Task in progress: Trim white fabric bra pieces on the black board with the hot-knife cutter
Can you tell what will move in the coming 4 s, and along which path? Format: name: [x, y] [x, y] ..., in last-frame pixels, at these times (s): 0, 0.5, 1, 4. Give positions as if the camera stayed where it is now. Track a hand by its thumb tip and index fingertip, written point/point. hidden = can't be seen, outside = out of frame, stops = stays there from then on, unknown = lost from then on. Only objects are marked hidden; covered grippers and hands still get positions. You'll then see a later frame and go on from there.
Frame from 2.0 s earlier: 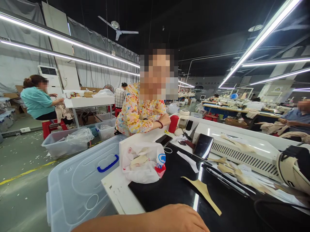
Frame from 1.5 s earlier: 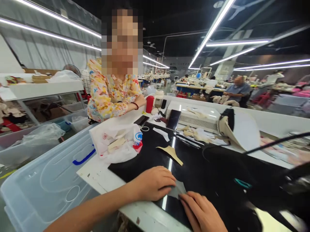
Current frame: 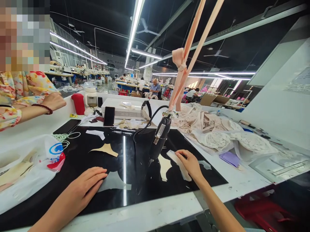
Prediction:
sheer white fabric bra piece: [179, 164] [182, 160] [188, 155] outside
left hand: [101, 185]/[107, 176] [101, 185]/[106, 176] [101, 184]/[107, 175] outside
right hand: [176, 152]/[177, 153] [179, 149]/[179, 152] [187, 147]/[185, 150] [112, 231]/outside

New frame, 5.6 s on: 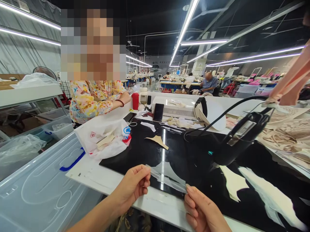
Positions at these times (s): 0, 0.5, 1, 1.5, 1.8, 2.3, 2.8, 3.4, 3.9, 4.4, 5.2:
sheer white fabric bra piece: [167, 181] [164, 199] [165, 204] [169, 200] [173, 210] [177, 215] [169, 176] [167, 170] stops
left hand: [153, 167]/[147, 177] [153, 166]/[149, 174] [161, 186]/[158, 190] [162, 188]/[163, 187] [175, 199]/[168, 205] [179, 200]/[170, 206] [170, 168]/[166, 174] [165, 162]/[164, 165] [165, 163]/[162, 165] [165, 162]/[161, 165] [165, 163]/[161, 162]

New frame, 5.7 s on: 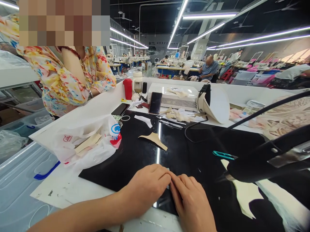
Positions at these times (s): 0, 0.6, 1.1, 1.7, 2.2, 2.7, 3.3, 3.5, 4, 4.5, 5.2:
black hot-knife cutter: [274, 158] [274, 158] [274, 158] [285, 152] [219, 142] [219, 140] [218, 139] [213, 139] [213, 140] [206, 137] [290, 179]
sheer white fabric bra piece: [168, 182] [166, 171] [168, 174] [173, 180] stops
left hand: [164, 182]/[168, 181] [169, 185]/[170, 180] [172, 188]/[169, 180] [177, 201]/[169, 188] [178, 200]/[170, 185] [178, 201]/[170, 184] [179, 198]/[170, 183] [178, 198]/[171, 182] [177, 200]/[170, 183] [178, 199]/[170, 186] [175, 197]/[172, 186]
right hand: [172, 183]/[168, 174] [172, 183]/[168, 173] [174, 184]/[171, 172] [266, 144]/[272, 129] [196, 146]/[208, 131] [195, 143]/[209, 130] [195, 141]/[207, 129] [190, 141]/[202, 130] [190, 140]/[202, 131] [186, 138]/[197, 128] [250, 175]/[256, 156]

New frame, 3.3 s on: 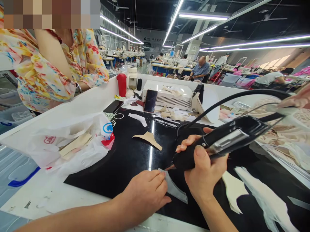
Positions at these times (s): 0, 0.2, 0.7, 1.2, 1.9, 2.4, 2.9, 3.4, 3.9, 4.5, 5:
black hot-knife cutter: [218, 143] [214, 143] [213, 143] [206, 140] [289, 183] [274, 184] [271, 184] [269, 183] [270, 181] [269, 182] [291, 192]
left hand: [174, 200]/[165, 185] [173, 200]/[166, 183] [172, 201]/[165, 184] [172, 201]/[165, 187] [170, 199]/[167, 188] [178, 201]/[178, 193] [180, 212]/[182, 202] [179, 214]/[182, 202] stops
right hand: [194, 143]/[205, 132] [188, 144]/[200, 132] [188, 142]/[201, 132] [184, 140]/[195, 130] [251, 181]/[254, 160] [243, 183]/[253, 164] [241, 183]/[250, 165] [240, 182]/[250, 164] [240, 182]/[252, 164] [241, 182]/[253, 165] [254, 194]/[261, 170]

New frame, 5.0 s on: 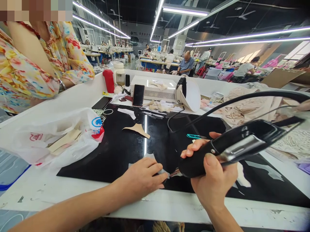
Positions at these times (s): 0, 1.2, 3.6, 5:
black hot-knife cutter: [230, 148] [214, 150] [194, 147] [158, 137]
left hand: [163, 186]/[166, 176] [131, 176]/[135, 171] [128, 182]/[133, 171] [123, 173]/[127, 171]
right hand: [204, 151]/[212, 136] [197, 147]/[206, 132] [178, 140]/[190, 127] [141, 141]/[152, 128]

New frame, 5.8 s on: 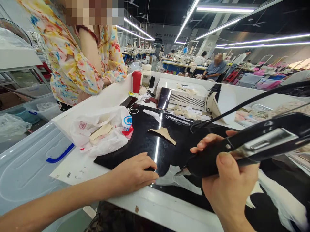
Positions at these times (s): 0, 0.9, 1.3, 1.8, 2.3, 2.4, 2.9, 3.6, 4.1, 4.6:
black hot-knife cutter: [247, 147] [241, 156] [247, 162] [246, 162] [236, 149] [235, 149] [237, 145] [232, 148] [229, 154] [222, 157]
left hand: [155, 178]/[159, 177] [166, 192]/[182, 171] [165, 190]/[181, 168] [164, 188]/[178, 168] [163, 192]/[178, 168] [163, 192]/[178, 168] [164, 192]/[178, 165] [162, 193]/[177, 166] stops
right hand: [212, 147]/[228, 135] [215, 158]/[225, 143] [220, 163]/[228, 147] [220, 162]/[229, 147] [209, 148]/[221, 137] [207, 148]/[219, 137] [209, 145]/[221, 135] [204, 147]/[216, 137] [201, 154]/[212, 141] [193, 158]/[204, 144]

